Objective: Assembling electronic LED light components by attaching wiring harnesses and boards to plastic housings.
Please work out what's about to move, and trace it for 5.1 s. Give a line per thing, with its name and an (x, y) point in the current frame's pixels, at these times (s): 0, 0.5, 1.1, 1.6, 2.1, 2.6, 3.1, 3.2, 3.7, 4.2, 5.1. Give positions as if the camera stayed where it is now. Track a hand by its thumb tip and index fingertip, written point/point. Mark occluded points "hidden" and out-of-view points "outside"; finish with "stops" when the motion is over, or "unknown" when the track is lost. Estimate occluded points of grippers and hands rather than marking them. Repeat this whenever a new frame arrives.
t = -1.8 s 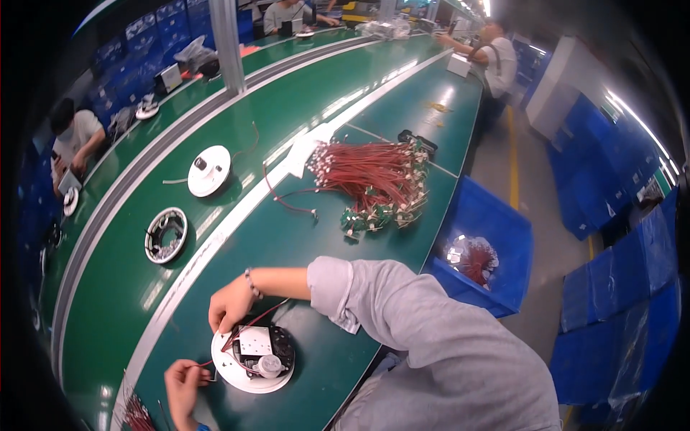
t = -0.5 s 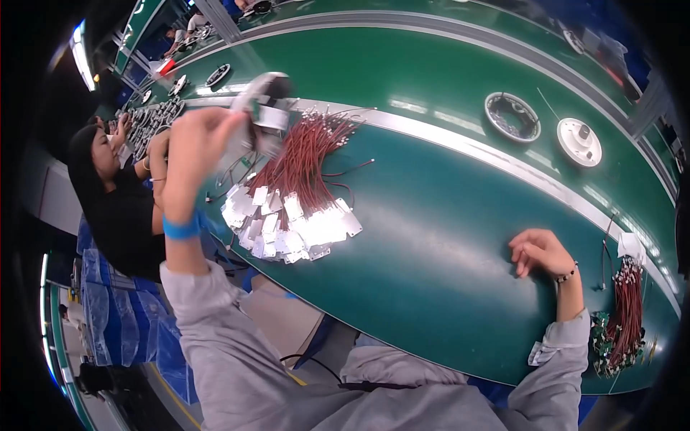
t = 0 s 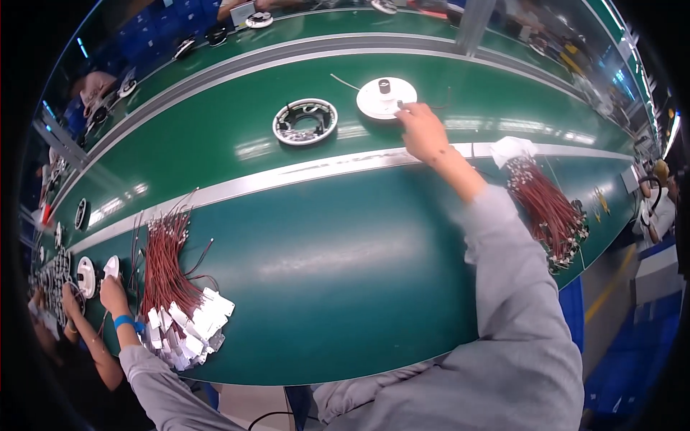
round white housing with black motor assembly: (111, 269) (119, 286) stops
round white housing with black motor assembly: (386, 98) (387, 91) (388, 229) (384, 263) (388, 274) (388, 274) (392, 254) (392, 255) (387, 255) (385, 261) (391, 255)
left hand: (118, 278)/(111, 276) (212, 252)/(201, 221) (371, 231)/(357, 205) (361, 239)/(354, 196) (367, 213)/(341, 147) (368, 265)/(377, 189) (362, 236)/(364, 241) (360, 241)/(362, 248) (359, 242)/(361, 251) (359, 218)/(372, 216) (366, 224)/(375, 214)
right hand: (401, 133)/(396, 121) (381, 111)/(385, 107) (396, 277)/(391, 248) (377, 225)/(366, 221) (379, 205)/(368, 173) (382, 236)/(374, 227) (399, 188)/(392, 185) (405, 193)/(404, 189) (412, 219)/(414, 218) (383, 228)/(390, 227) (402, 220)/(404, 217)

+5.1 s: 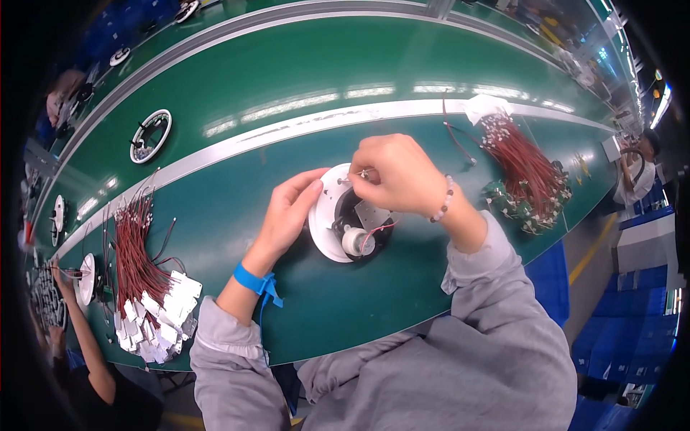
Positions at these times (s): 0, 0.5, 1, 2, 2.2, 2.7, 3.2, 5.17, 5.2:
red-black wire harness with white LED board: hidden hidden hidden hidden hidden (73, 275) (77, 283) (322, 230) (324, 230)
left hand: (321, 182)/(332, 171) (330, 191)/(337, 176) (286, 183)/(283, 180) (146, 256)/(136, 262) (129, 257)/(125, 265) (96, 263)/(90, 253) (74, 284)/(77, 285) (303, 235)/(293, 201) (304, 240)/(295, 208)
right hand: (360, 174)/(363, 171) (352, 180)/(354, 177) (361, 124)/(328, 174) (342, 172)/(348, 176) (371, 157)/(371, 157) (447, 133)/(464, 128) (478, 118)/(479, 124) (458, 90)/(397, 104) (458, 86)/(393, 98)

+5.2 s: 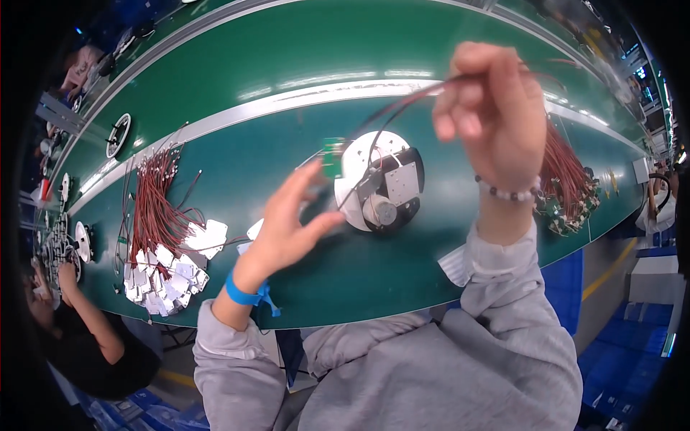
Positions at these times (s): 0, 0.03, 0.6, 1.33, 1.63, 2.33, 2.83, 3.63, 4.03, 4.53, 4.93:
round white housing with black motor assembly: (379, 182) (379, 182) (380, 193) (380, 197) (380, 197) (380, 197) (354, 203) (372, 200) (373, 201) (375, 191) (376, 194)
red-black wire harness with green circuit board: (383, 111) (374, 111) (345, 95) (517, 153) (482, 168) (345, 138) (337, 142) (366, 137) (352, 158) (356, 118) (359, 152)
red-black wire harness with white LED board: (364, 178) (367, 178) (370, 165) (123, 190) (104, 156) (345, 138) (347, 141) (368, 165) (441, 203) stops
left hand: (335, 195)/(330, 159) (334, 201)/(330, 168) (353, 200)/(355, 195) (115, 197)/(109, 192) (164, 151)/(126, 117) (323, 142)/(328, 146) (292, 149)/(317, 139) (335, 171)/(343, 173) (336, 163)/(350, 158) (331, 160)/(343, 170) (334, 161)/(346, 173)
right hand: (511, 61)/(454, 64) (511, 59)/(450, 59) (468, 34)/(446, 29) (604, 63)/(576, 98) (444, 91)/(431, 100) (379, 146)/(381, 144) (362, 156)/(361, 150) (383, 159)/(391, 155) (365, 168)/(377, 163) (369, 131)/(370, 125) (380, 144)/(382, 144)

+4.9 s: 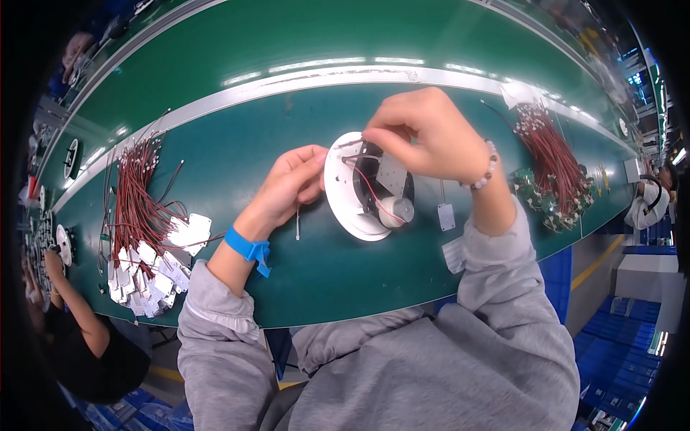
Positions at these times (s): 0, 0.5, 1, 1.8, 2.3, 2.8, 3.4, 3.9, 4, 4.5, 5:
round white housing with black motor assembly: (369, 186) (370, 187) (366, 188) (361, 185) (368, 185) (373, 184) (245, 221) (58, 216) (66, 214) (87, 212) (78, 224)
red-black wire harness with green circuit board: (354, 142) (360, 155) (353, 157) (303, 141) (282, 136) hidden hidden hidden hidden hidden hidden
red-black wire harness with white LED board: (443, 203) (446, 208) (446, 219) (443, 218) (303, 145) hidden hidden hidden hidden hidden hidden
left hand: (325, 151)/(337, 164) (326, 153)/(340, 161) (333, 166)/(343, 153) (327, 163)/(340, 155) (224, 125)/(232, 117) (300, 131)/(298, 103) (257, 255)/(247, 240) (71, 219)/(67, 228) (80, 219)/(75, 226) (93, 220)/(89, 224) (174, 286)/(129, 264)
right hand: (377, 135)/(380, 134) (381, 152)/(391, 148) (369, 146)/(380, 146) (353, 146)/(362, 137) (366, 131)/(354, 138) (364, 134)/(358, 138) (373, 128)/(372, 138) (370, 134)/(370, 141) (370, 135)/(369, 142) (371, 138)/(374, 145) (367, 143)/(373, 152)

